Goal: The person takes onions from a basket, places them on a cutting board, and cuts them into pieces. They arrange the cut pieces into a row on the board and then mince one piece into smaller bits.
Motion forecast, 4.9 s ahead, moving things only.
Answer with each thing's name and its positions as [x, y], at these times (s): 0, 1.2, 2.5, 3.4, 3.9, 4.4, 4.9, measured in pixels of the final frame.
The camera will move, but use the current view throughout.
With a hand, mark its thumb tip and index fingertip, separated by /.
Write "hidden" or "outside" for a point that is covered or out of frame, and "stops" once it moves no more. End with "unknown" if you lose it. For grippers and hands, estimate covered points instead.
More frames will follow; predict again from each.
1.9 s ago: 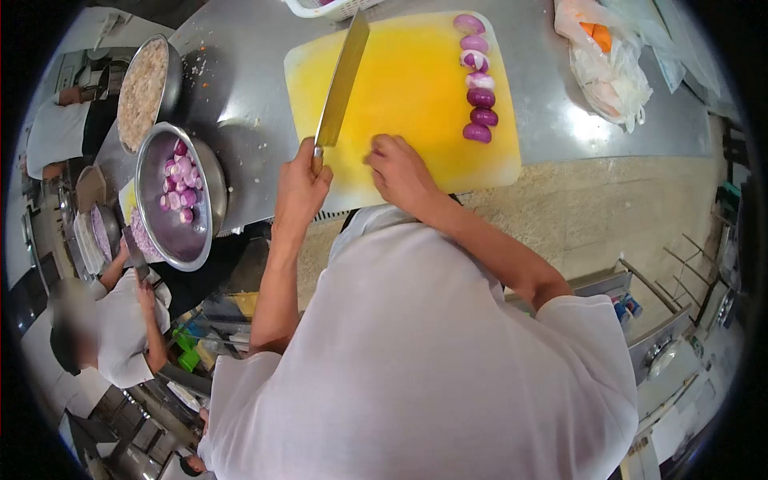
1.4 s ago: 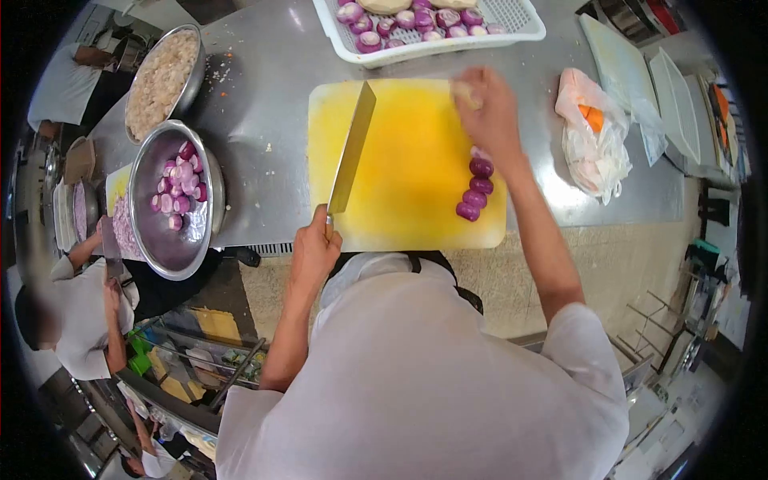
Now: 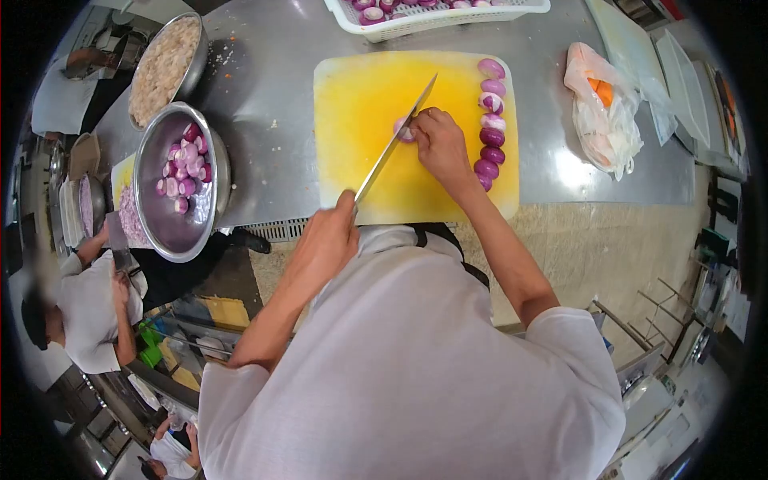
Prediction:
steel cleaver: [395, 140] [403, 117] [380, 102] [344, 120] [403, 108] [406, 120] [417, 118]
light purple onion half: [408, 131] [392, 169] [383, 182] [471, 190] stops
pale purple onion half: hidden [373, 115] [373, 115] [394, 158] [390, 170] [392, 170] [396, 170]
left hand: [351, 222]/[349, 202] [376, 194]/[372, 174] [349, 184]/[345, 161] [326, 204]/[317, 185] [378, 182]/[374, 164] [375, 199]/[372, 182] [382, 196]/[380, 178]
right hand: [421, 128]/[420, 124] [402, 162]/[396, 155] [388, 173]/[388, 166] [394, 155]/[391, 143] [398, 167]/[391, 158] [401, 165]/[396, 161] [405, 165]/[404, 165]

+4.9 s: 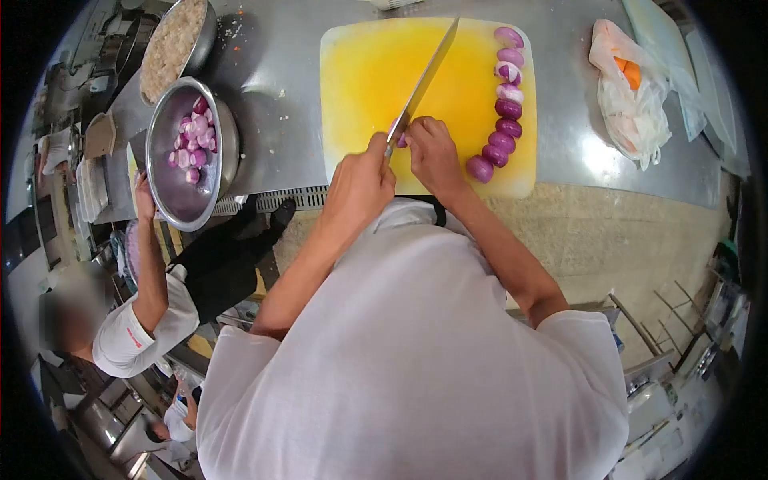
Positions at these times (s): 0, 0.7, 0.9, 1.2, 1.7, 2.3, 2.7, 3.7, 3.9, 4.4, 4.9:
steel cleaver: [422, 84] [385, 66] [350, 87] [352, 93] [350, 88] [370, 100] [415, 91] [402, 82] [396, 85] [410, 83] [382, 78]
pale purple onion half: [403, 139] [402, 128] [418, 86] [477, 39] stops
purple and white onion half: hidden hidden hidden hidden outside [403, 101] [405, 100] [390, 142] [392, 142] [393, 136] [393, 130]
left hand: [384, 165]/[383, 146] [357, 161]/[351, 137] [331, 166]/[326, 150] [339, 175]/[335, 156] [337, 170]/[332, 149] [330, 194]/[328, 169] [365, 171]/[366, 151] [371, 168]/[366, 154] [369, 173]/[362, 154] [384, 166]/[378, 149] [351, 177]/[346, 149]
right hand: [412, 134]/[411, 134] [409, 128]/[411, 116] [421, 91]/[418, 76] outside outside [413, 104]/[413, 89] [420, 100]/[420, 96] [400, 136]/[393, 130] [402, 136]/[396, 129] [407, 138]/[403, 132] [395, 129]/[398, 117]

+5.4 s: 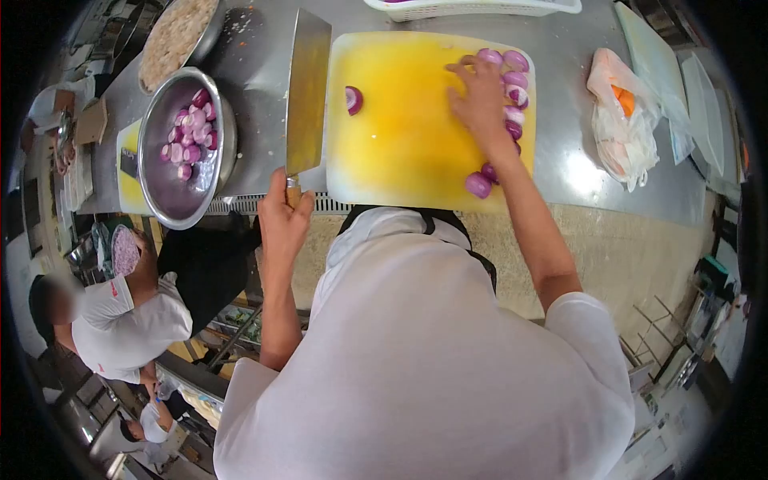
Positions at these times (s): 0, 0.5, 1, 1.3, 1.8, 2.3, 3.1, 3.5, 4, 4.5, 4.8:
steel cleaver: [307, 98] [329, 106] [400, 109] [418, 95] [432, 95] [432, 103] [435, 85] [479, 92] [503, 87] [480, 85] [418, 97]
pale purple onion half: [490, 56] [490, 56] [490, 56] [490, 56] [490, 56] [490, 56] [490, 56] [490, 56] [501, 62] stops
purple and white onion half: [447, 106] [490, 78] [490, 78] [490, 78] [490, 78] [490, 78] [490, 78] [490, 78] [502, 84] stops
dark purple onion half: [353, 100] [415, 131] [399, 150] [401, 153] [405, 151] [405, 147] [487, 99] [494, 101] [507, 106] stops
left hand: [307, 192]/[297, 173] [318, 194]/[310, 177] [367, 196]/[363, 167] [386, 173]/[382, 149] [396, 167]/[393, 147] [395, 187]/[391, 168] [422, 158]/[412, 147] [482, 153]/[469, 132] [517, 162]/[500, 133] [477, 159]/[467, 134] [401, 180]/[397, 151]
right hand: [456, 83]/[451, 65] [404, 140]/[409, 111] [410, 144]/[406, 137] [412, 143]/[410, 139] [416, 148]/[415, 146] [420, 150]/[418, 147] [491, 117]/[490, 93] [476, 187]/[482, 170] [501, 195]/[505, 174] [527, 165]/[535, 142] [551, 40]/[557, 25]

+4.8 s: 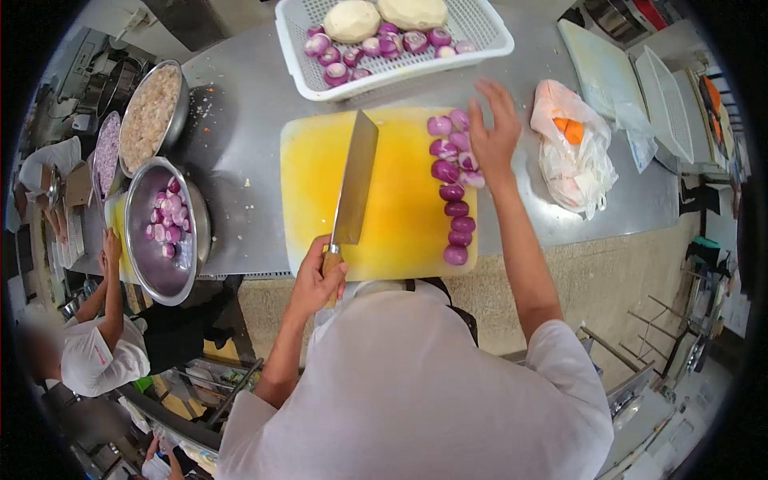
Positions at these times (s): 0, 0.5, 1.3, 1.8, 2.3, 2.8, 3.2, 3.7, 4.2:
steel cleaver: [354, 182] [315, 219] [314, 201] [332, 223] [348, 191] [369, 181] [381, 174] [384, 182] [380, 182]
purple onion half: hidden hidden [353, 176] [357, 199] [352, 226] [350, 233] [355, 234] [357, 226] [359, 229]
left hand: [346, 262]/[341, 235] [289, 291]/[289, 268] [297, 264]/[286, 269] [297, 286]/[288, 284] [317, 248]/[309, 243] [342, 249]/[337, 237] [349, 240]/[345, 226] [350, 247]/[346, 234] [341, 252]/[340, 235]
right hand: [473, 100]/[478, 82] [355, 39]/[351, 26] [361, 186]/[364, 154] [373, 189]/[372, 185] [356, 222]/[353, 205] [364, 222]/[359, 218] [365, 225]/[363, 221] [368, 226]/[366, 224] [372, 225]/[372, 218]

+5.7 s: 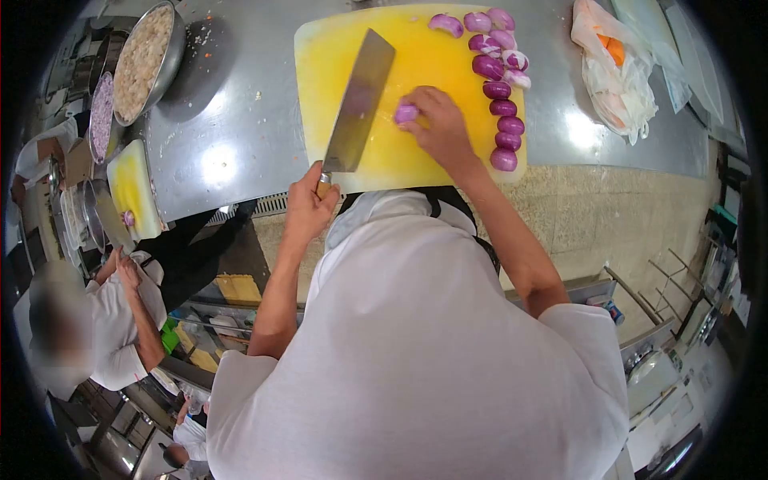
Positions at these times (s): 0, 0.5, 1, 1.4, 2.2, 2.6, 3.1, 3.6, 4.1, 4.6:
steel cleaver: [358, 106] [389, 69] [391, 73] [403, 63] [332, 85] [334, 81] [329, 78] [371, 118] [362, 83] [382, 78]
purple onion half: [407, 114] [381, 121] [382, 122] [382, 117] [452, 45] stops
purple onion half: hidden hidden hidden hidden hidden hidden [393, 86] [392, 102] [378, 132] [377, 133]
left hand: [339, 186]/[337, 171] [369, 145]/[363, 132] [368, 151]/[362, 137] [382, 140]/[376, 126] [327, 165]/[319, 153] [330, 162]/[320, 145] [325, 156]/[319, 145] [335, 213]/[329, 194] [343, 164]/[337, 154] [365, 159]/[357, 142]
right hand: [406, 122]/[410, 102] [389, 112]/[385, 106] [393, 112]/[389, 109] [400, 116]/[396, 112] outside outside [391, 87]/[392, 67] [405, 93]/[404, 89] [378, 134]/[375, 119] [389, 122]/[382, 119]

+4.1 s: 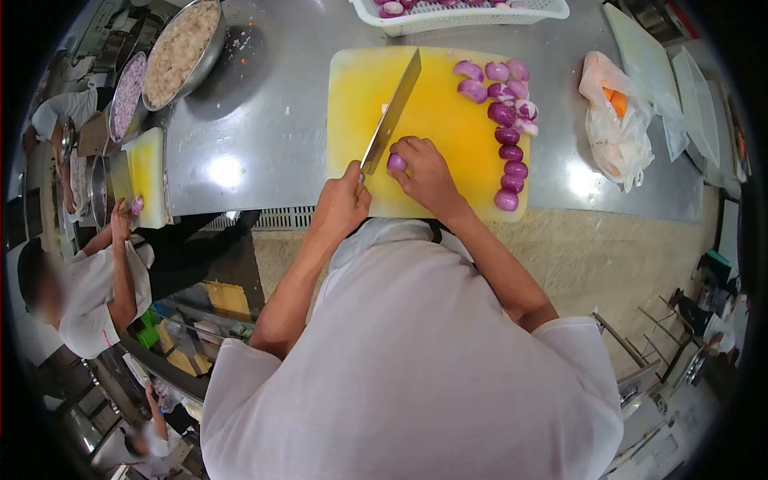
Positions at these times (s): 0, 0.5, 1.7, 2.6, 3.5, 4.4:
steel cleaver: [390, 115] [409, 113] [420, 101] [365, 108] [417, 112] [352, 103]
purple onion half: [397, 162] [396, 163] [398, 159] [475, 111] stops
purple onion half: hidden [389, 126] [389, 126] [407, 150] [400, 164] [414, 146]
left hand: [362, 187]/[358, 177] [385, 185]/[379, 168] [383, 182]/[382, 162] [343, 187]/[341, 174] [391, 188]/[385, 176] [336, 179]/[333, 164]
right hand: [398, 165]/[397, 150] [409, 154]/[403, 151] [416, 162]/[416, 156] [407, 153]/[408, 141] [409, 160]/[408, 161] [411, 159]/[404, 152]

